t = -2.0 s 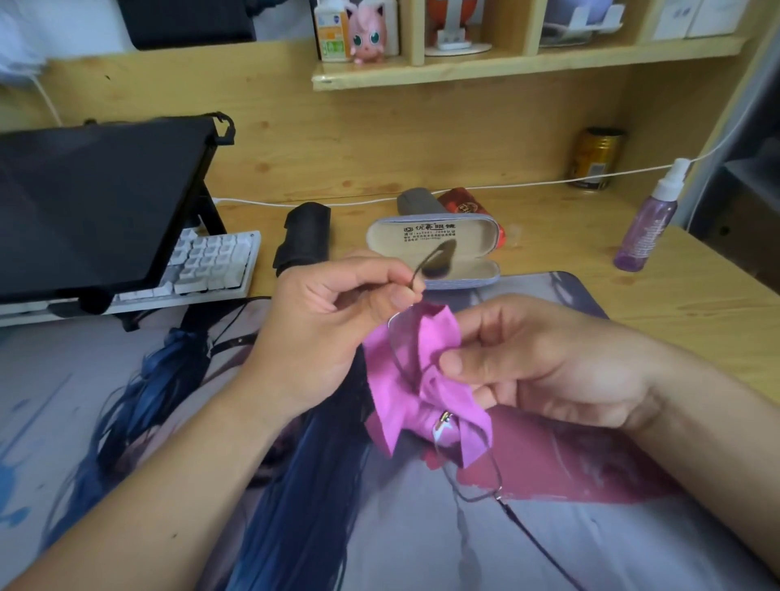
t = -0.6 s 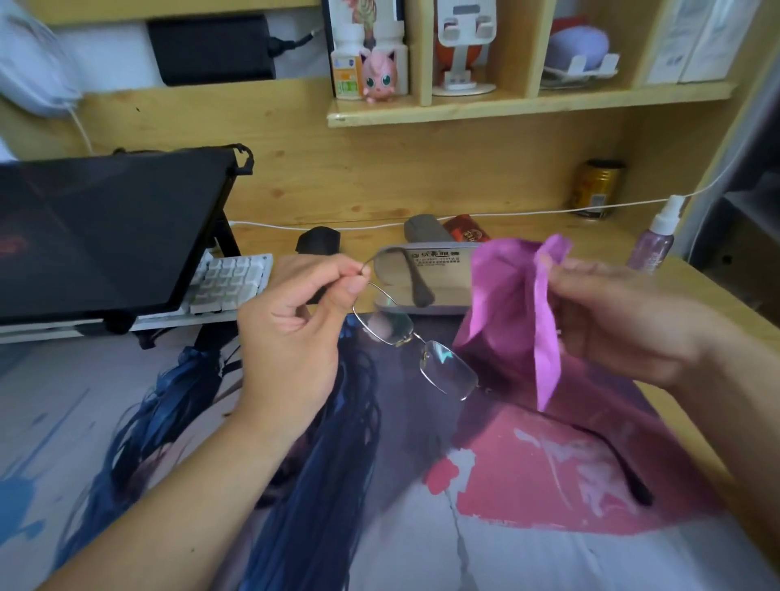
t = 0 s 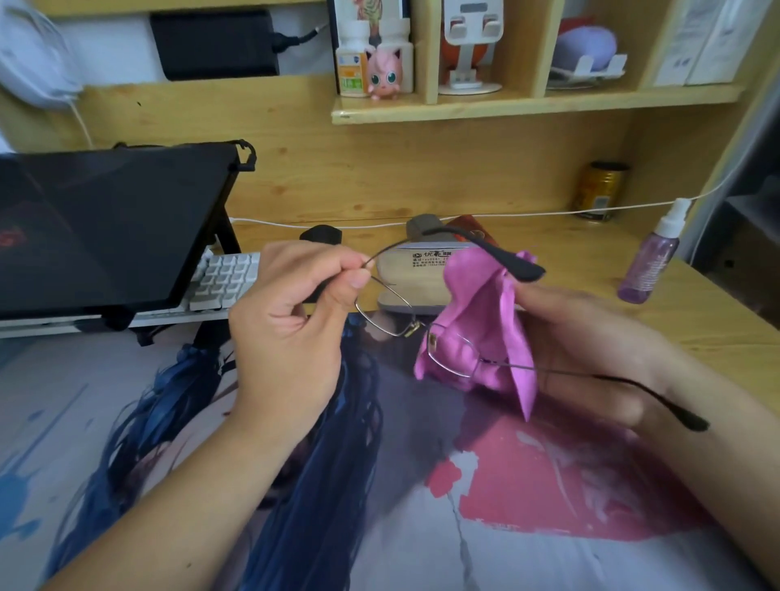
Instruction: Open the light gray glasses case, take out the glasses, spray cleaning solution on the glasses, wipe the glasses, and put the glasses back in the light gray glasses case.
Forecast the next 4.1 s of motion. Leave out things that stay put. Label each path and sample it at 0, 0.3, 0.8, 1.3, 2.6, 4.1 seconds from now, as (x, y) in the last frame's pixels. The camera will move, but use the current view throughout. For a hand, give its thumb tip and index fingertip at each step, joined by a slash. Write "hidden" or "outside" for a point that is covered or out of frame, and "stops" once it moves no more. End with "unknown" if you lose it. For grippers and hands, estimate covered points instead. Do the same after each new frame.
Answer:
thin metal-frame glasses: (422, 327) (423, 334) (432, 351) (425, 346) (413, 353) (402, 278)
pink cleaning cloth: (481, 327) (459, 370) (470, 421) (459, 416) (462, 445) (501, 391)
left hand: (361, 265)/(370, 259) (361, 266)/(371, 266) (374, 273)/(389, 264) (361, 267)/(368, 246) (361, 271)/(367, 252) (302, 261)/(307, 250)
right hand: (500, 270)/(466, 294) (457, 344)/(426, 355) (441, 385)/(442, 399) (445, 362)/(436, 392) (449, 403)/(427, 410) (472, 305)/(473, 265)

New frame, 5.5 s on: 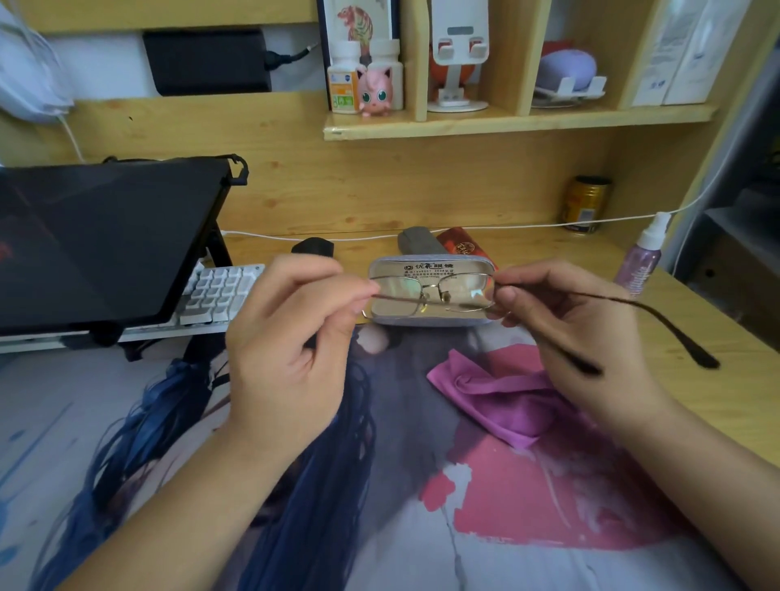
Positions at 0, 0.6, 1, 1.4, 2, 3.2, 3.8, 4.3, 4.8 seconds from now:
thin metal-frame glasses: (431, 291) (427, 310) (406, 334) (372, 366) stops
pink cleaning cloth: (500, 398) (500, 398) (500, 398) (500, 398) (535, 328) (605, 344) (615, 282) (584, 301) (554, 345)
left hand: (345, 287)/(371, 279) (348, 309)/(356, 296) (337, 338)/(357, 343) (299, 358)/(316, 388) (389, 317)/(411, 295) (532, 253)/(563, 314) (510, 268)/(533, 250) (505, 263)/(509, 248) (472, 286)/(518, 299)
right hand: (503, 288)/(496, 278) (507, 296)/(497, 283) (469, 338)/(461, 338) (450, 355)/(428, 356) (536, 247)/(546, 287) (617, 253)/(583, 248) (645, 253)/(630, 249) (643, 263)/(641, 272) (623, 273)/(549, 302)

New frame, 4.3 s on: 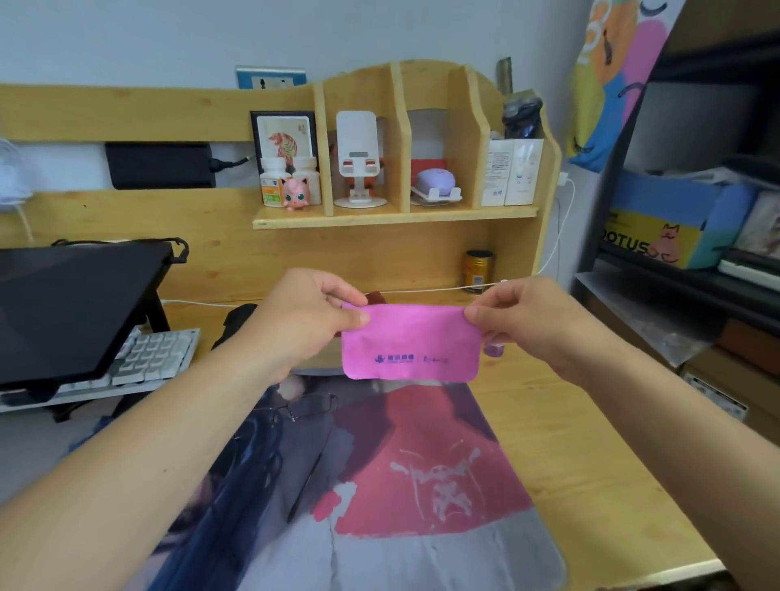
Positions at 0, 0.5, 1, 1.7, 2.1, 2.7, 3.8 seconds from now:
pink cleaning cloth: (411, 344) (385, 376) (379, 372) (318, 341) (332, 310) (333, 357) (310, 355)
left hand: (370, 320)/(370, 310) (341, 337)/(376, 345) (327, 381)/(358, 341) (301, 322)/(303, 325) (296, 314)/(309, 314) (296, 371)/(305, 363) (238, 437)/(243, 437)
right hand: (462, 317)/(463, 323) (439, 324)/(402, 347) (446, 360)/(421, 346) (386, 298)/(378, 318) (378, 315)/(373, 313) (383, 361)/(380, 350) (352, 395)/(340, 400)

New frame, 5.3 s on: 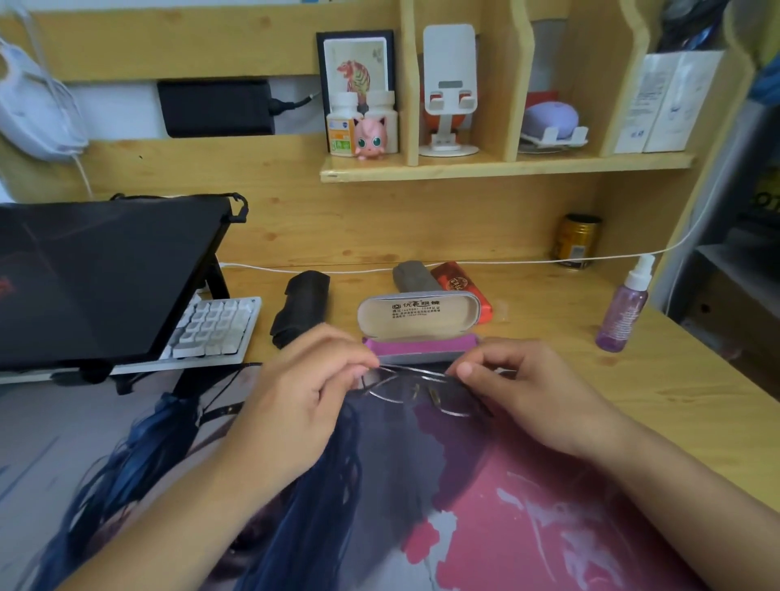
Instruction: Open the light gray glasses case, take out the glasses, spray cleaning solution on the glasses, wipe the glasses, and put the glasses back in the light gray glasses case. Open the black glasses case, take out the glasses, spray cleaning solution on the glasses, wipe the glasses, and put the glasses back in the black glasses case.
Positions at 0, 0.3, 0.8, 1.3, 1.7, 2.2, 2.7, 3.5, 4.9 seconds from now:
thin metal-frame glasses: (423, 384) (443, 417) (477, 305) (437, 365) (443, 380) (435, 382) (449, 382) hidden hidden
light gray glasses case: (418, 327) (418, 327) (422, 329) (439, 359) (443, 362) (437, 365) (447, 375) (372, 390) (381, 298)
black glasses case: (301, 308) (301, 308) (301, 308) (301, 308) (301, 308) (301, 308) (301, 308) (301, 308) (313, 281)
left hand: (353, 358)/(375, 361) (381, 388)/(398, 391) (409, 359)/(403, 317) (428, 403)/(416, 327) (426, 404)/(412, 346) (423, 410)/(403, 336) (422, 415)/(421, 337) (316, 352)/(325, 337) (330, 319)/(314, 276)
right hand: (457, 366)/(451, 382) (455, 415)/(454, 417) (508, 312)/(502, 310) (488, 387)/(481, 397) (501, 333)/(478, 325) (475, 360)/(476, 365) (501, 332)/(471, 321) (375, 446)/(376, 365) (436, 288)/(433, 281)

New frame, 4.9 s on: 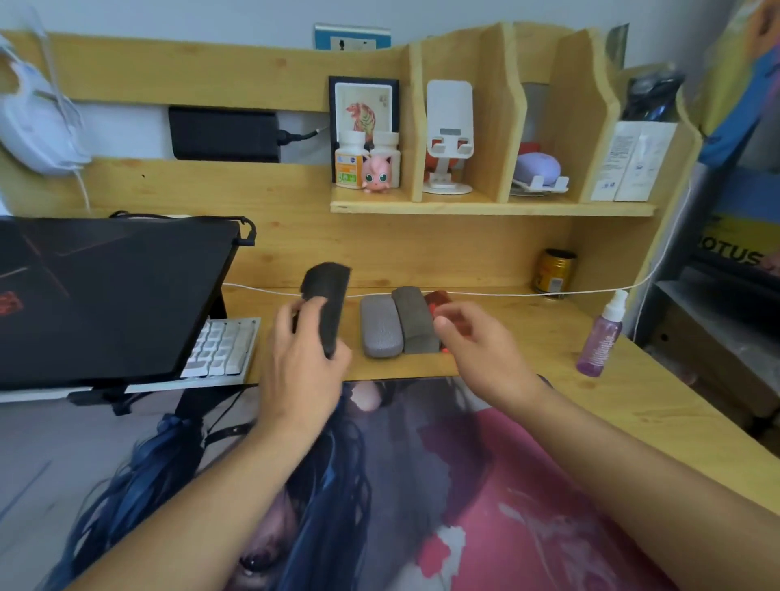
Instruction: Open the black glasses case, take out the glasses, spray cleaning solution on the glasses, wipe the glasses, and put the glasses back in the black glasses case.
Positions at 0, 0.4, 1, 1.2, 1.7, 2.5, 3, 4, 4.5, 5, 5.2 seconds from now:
black glasses case: (323, 305) (471, 445) (420, 419) (416, 417) (433, 415) (407, 379) (406, 376) (406, 376) (406, 376) (395, 380) (396, 380)
clear gray-frame glasses: hidden hidden hidden hidden (432, 422) (462, 372) (441, 416) (430, 419) (437, 424) stops
left hand: (337, 342)/(322, 300) (445, 421)/(442, 362) (402, 450)/(408, 375) (403, 447)/(402, 356) (417, 445)/(403, 345) (393, 400)/(370, 331) (397, 408)/(408, 406) (344, 437)/(371, 465) (328, 371)/(350, 353) (364, 383)/(360, 340) (364, 384)/(360, 346)
right hand: (439, 315)/(435, 308) (452, 408)/(433, 399) (458, 447)/(434, 377) (459, 425)/(441, 387) (480, 364)/(471, 365) (482, 351)/(476, 351) (461, 388)/(454, 387) (543, 461)/(518, 465) (493, 355)/(494, 366) (414, 385)/(408, 392) (413, 386)/(413, 393)

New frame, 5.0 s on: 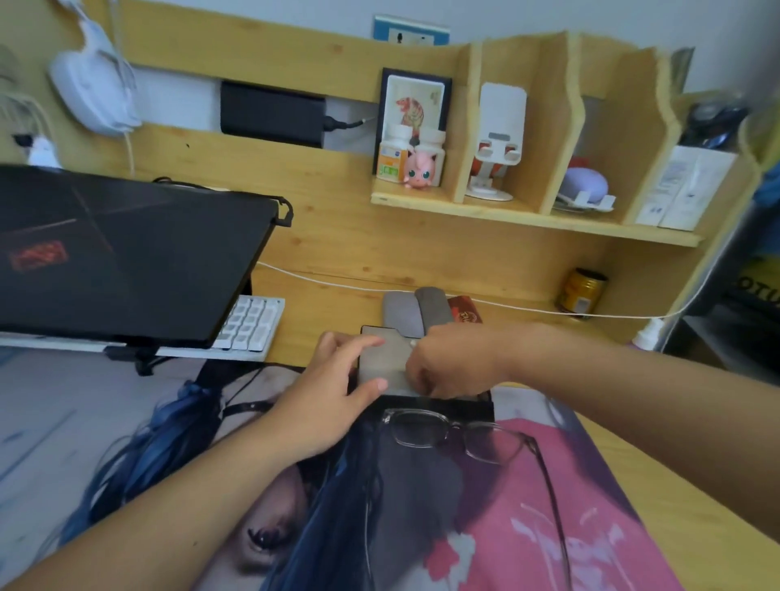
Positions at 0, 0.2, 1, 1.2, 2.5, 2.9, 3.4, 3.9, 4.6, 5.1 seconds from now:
black glasses case: (420, 378) (421, 379) (428, 397) stops
clear gray-frame glasses: (456, 428) (456, 428) (456, 428) (456, 428) (456, 428) (456, 428) (456, 428) (456, 428) (454, 421) (454, 406)
light blue cleaning cloth: hidden hidden (377, 335) (361, 315) (375, 356) (376, 357) (401, 307) (441, 368) stops
left hand: (385, 377)/(385, 334) (384, 378)/(384, 340) (358, 320)/(349, 294) (356, 313)/(360, 284) (365, 309)/(376, 311) (360, 311)/(373, 314) (334, 263)/(347, 265) (338, 366)/(355, 362) (403, 422)/(414, 416) (403, 365)/(414, 365)
right hand: (433, 386)/(426, 392) (433, 386)/(432, 394) (412, 334)/(413, 342) (394, 306)/(395, 314) (375, 328)/(364, 316) (378, 333)/(356, 317) (464, 277)/(458, 282) (521, 375)/(508, 377) (567, 351)/(550, 330) (614, 344)/(672, 293)

